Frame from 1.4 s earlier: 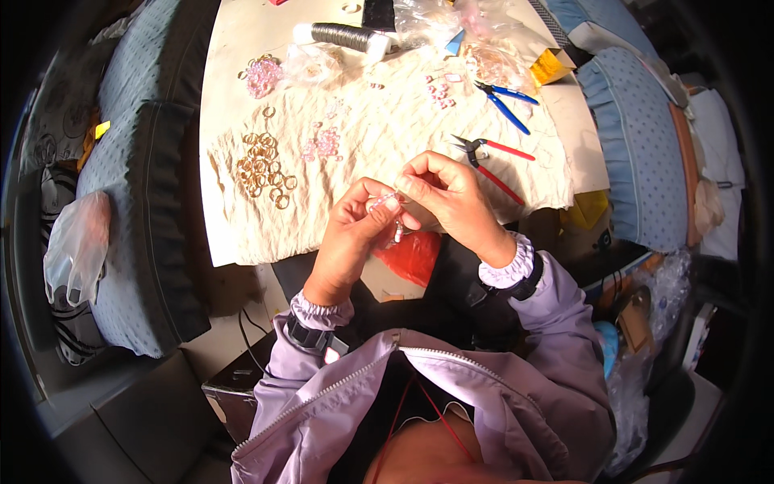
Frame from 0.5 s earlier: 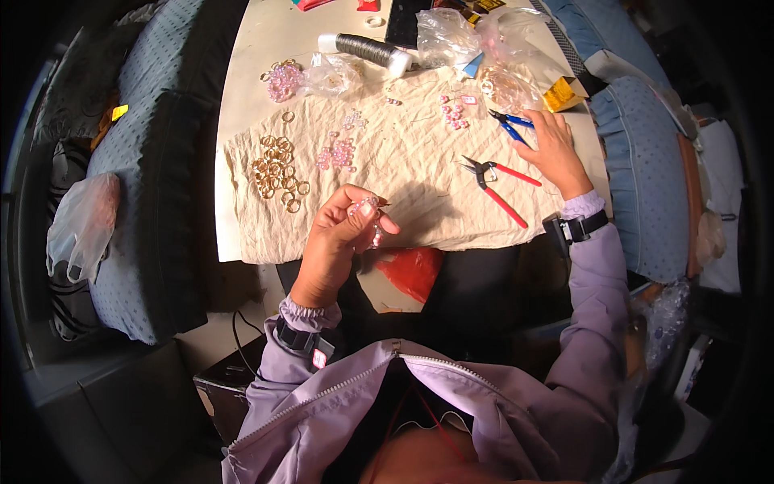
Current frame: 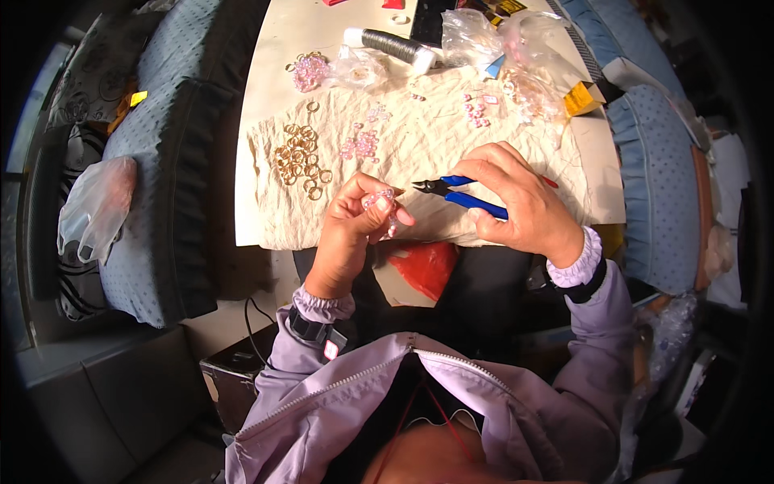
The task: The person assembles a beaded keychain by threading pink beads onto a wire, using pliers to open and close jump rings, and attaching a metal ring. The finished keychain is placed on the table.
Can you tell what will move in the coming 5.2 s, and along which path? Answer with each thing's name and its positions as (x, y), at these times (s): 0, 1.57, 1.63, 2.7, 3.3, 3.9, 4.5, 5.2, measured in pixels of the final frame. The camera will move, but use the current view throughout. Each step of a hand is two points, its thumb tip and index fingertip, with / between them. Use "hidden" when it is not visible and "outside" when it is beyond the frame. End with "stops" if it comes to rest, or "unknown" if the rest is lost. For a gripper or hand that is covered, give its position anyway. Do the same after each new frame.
pink beaded keychain: (382, 208) (398, 225) (398, 226) (410, 241) (416, 232) (416, 238) (410, 225) (403, 225)
blue-handled cutters: (452, 190) (443, 204) (443, 204) (455, 211) (454, 210) (450, 204) (512, 143) (528, 158)
left hand: (387, 193)/(389, 196) (387, 196)/(396, 195) (387, 196)/(396, 196) (397, 208)/(401, 212) (401, 208)/(405, 198) (401, 206)/(406, 198) (400, 198)/(407, 187) (412, 212)/(408, 187)
right hand: (483, 211)/(467, 168) (465, 221)/(457, 189) (465, 222)/(457, 189) (469, 229)/(464, 191) (462, 234)/(465, 194) (469, 225)/(470, 197) (512, 158)/(524, 133) (411, 188)/(412, 198)

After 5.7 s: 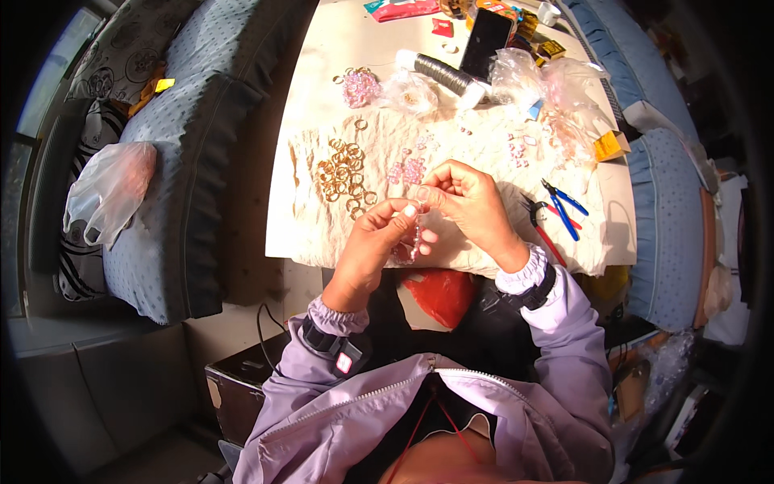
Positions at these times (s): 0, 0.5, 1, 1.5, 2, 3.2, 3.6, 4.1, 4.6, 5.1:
pink beaded keychain: (414, 230) (350, 88) hidden hidden hidden hidden hidden hidden hidden hidden
blue-handled cutters: (560, 202) (560, 202) (560, 202) (557, 200) (571, 191) stops
wire spool with white ends: (441, 74) (441, 74) (441, 74) (441, 74) (441, 74) (431, 64) (447, 58) (436, 58) (447, 76) (447, 76)
thin beading wire: hidden hidden hidden hidden hidden (519, 87) (554, 112) (559, 120) (464, 116) (444, 124)
left hand: (411, 209)/(422, 209) (338, 73)/(347, 74) (343, 173)/(344, 162) (356, 209)/(354, 193) (351, 177)/(356, 168) (424, 73)/(436, 51) (441, 73)/(451, 44) (426, 68)/(443, 47) (428, 106)/(434, 99) (430, 126)/(436, 123)
right hand: (423, 187)/(425, 187) (459, 146)/(457, 148) (485, 176)/(485, 169) (557, 221)/(566, 208) (575, 205)/(583, 197) (578, 85)/(566, 83) (627, 144)/(619, 138) (643, 163)/(631, 156) (493, 130)/(498, 130) (473, 131)/(475, 126)

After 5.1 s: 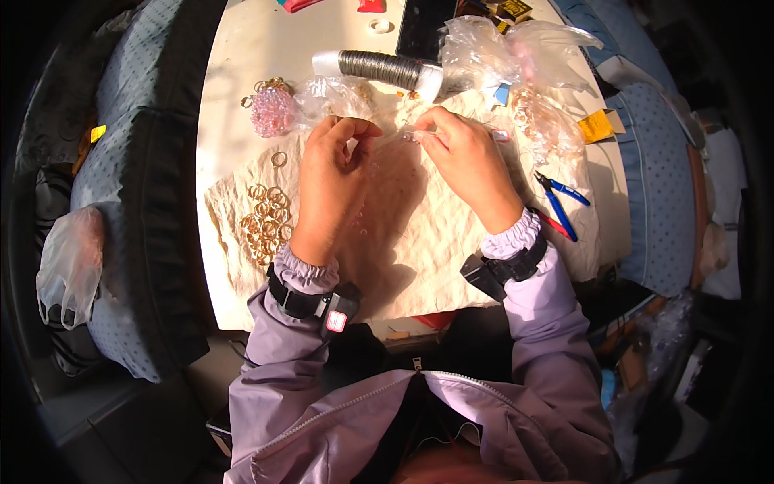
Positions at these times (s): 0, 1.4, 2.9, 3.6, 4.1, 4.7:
right hand: (424, 134)/(426, 127) (416, 145)/(426, 140) (417, 147)/(422, 139) (418, 148)/(424, 140) (415, 145)/(422, 139) (410, 144)/(416, 139)

